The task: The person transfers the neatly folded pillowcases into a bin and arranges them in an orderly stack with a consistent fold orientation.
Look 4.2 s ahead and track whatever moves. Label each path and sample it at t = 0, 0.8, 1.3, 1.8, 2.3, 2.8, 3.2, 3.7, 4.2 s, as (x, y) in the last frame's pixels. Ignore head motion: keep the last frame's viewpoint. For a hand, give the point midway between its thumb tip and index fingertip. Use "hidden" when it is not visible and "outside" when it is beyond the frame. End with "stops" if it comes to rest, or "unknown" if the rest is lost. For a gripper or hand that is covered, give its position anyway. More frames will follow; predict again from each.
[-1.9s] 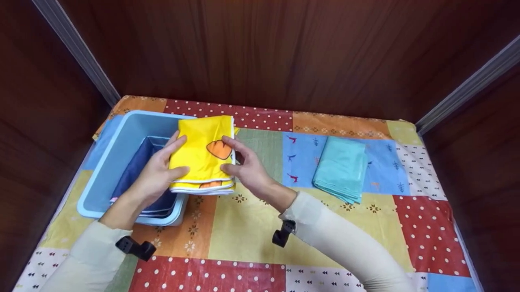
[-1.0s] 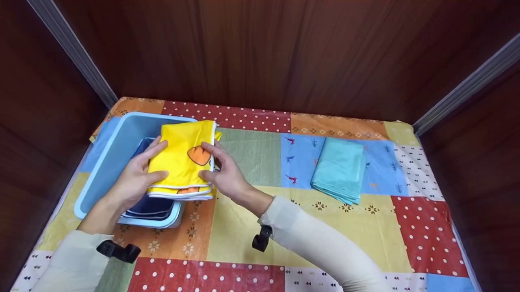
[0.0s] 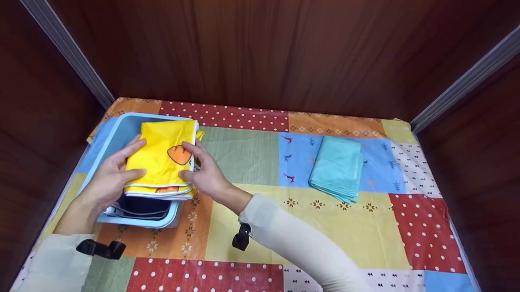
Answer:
folded yellow pillowcase with carrot print: (162, 159) (153, 158) (148, 159) (164, 174) stops
left hand: (149, 153) (137, 151) (131, 150) (115, 143) (133, 140) (166, 141) (183, 147) (190, 145) (201, 141)
right hand: (185, 155) (173, 156) (167, 158) (171, 150) (188, 144) (205, 145) (211, 145) (218, 146) (239, 142)

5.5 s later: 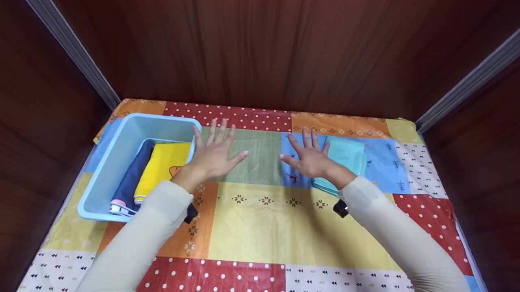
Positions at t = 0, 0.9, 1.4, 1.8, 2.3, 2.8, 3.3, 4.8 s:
folded mint green pillowcase: (344, 161) (344, 161) (344, 161) (344, 161) (344, 161) (344, 161) (339, 169) (335, 174)
left hand: (245, 136) (272, 141) (291, 142) (301, 143) (322, 160) (332, 173) (326, 165) (322, 173)
right hand: (288, 142) (315, 144) (335, 144) (347, 150) (357, 155) (365, 159) (367, 163) (355, 170)

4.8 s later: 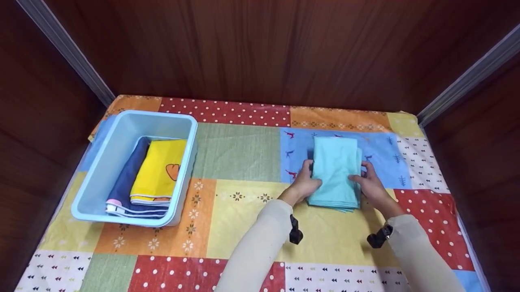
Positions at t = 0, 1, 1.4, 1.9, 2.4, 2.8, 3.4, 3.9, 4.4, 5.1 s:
folded mint green pillowcase: (336, 173) (337, 178) (338, 179) (338, 179) (340, 176) (342, 174) (346, 170) (349, 168) (349, 169) (345, 167)
left hand: (322, 169) (329, 176) (329, 176) (330, 175) (331, 172) (333, 169) (338, 167) (340, 165) (339, 166) (336, 165)
right hand: (356, 166) (349, 177) (349, 177) (351, 175) (354, 173) (357, 170) (360, 167) stops

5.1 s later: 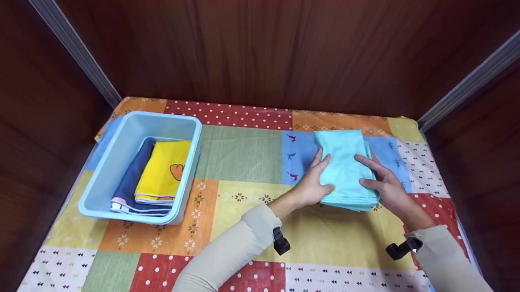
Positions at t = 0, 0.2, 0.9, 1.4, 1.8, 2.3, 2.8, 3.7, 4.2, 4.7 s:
folded mint green pillowcase: (345, 169) (344, 169) (341, 169) (336, 169) (332, 169) (328, 169) (322, 169) (310, 169) (302, 169) (297, 172)
left hand: (336, 167) (334, 167) (331, 168) (325, 168) (320, 168) (317, 168) (311, 168) (300, 167) (291, 168) (286, 171)
right hand: (359, 166) (358, 166) (356, 167) (352, 166) (348, 166) (345, 166) (340, 166) (328, 165) (320, 167) (315, 170)

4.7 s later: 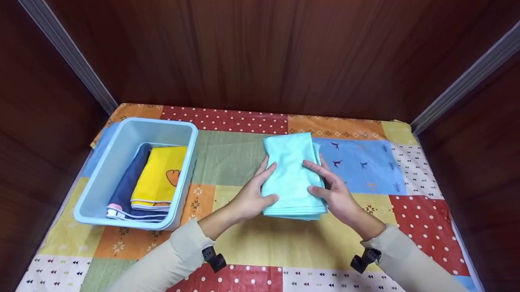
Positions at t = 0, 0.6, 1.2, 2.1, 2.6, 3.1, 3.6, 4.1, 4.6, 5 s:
folded mint green pillowcase: (292, 176) (285, 176) (278, 176) (264, 174) (256, 172) (247, 170) (236, 168) (223, 167) (212, 163) (201, 163)
left hand: (282, 175) (274, 176) (266, 176) (253, 173) (244, 172) (235, 169) (224, 169) (211, 168) (200, 165) (188, 165)
right hand: (310, 173) (302, 173) (295, 174) (282, 171) (273, 169) (264, 166) (254, 165) (242, 162) (231, 160) (220, 159)

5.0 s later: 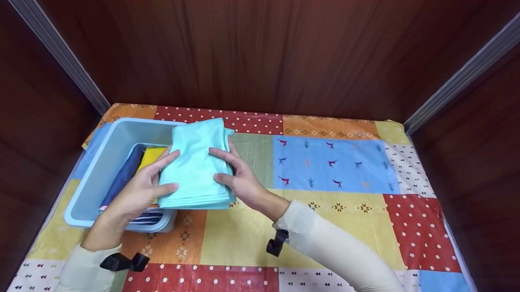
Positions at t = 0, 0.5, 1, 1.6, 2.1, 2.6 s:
folded mint green pillowcase: (197, 164) (183, 164) (169, 163) (158, 164) (150, 165) (141, 166)
left hand: (183, 166) (170, 166) (158, 164) (146, 164) (138, 165) (130, 165)
right hand: (216, 159) (202, 160) (189, 157) (177, 159) (169, 162) (161, 163)

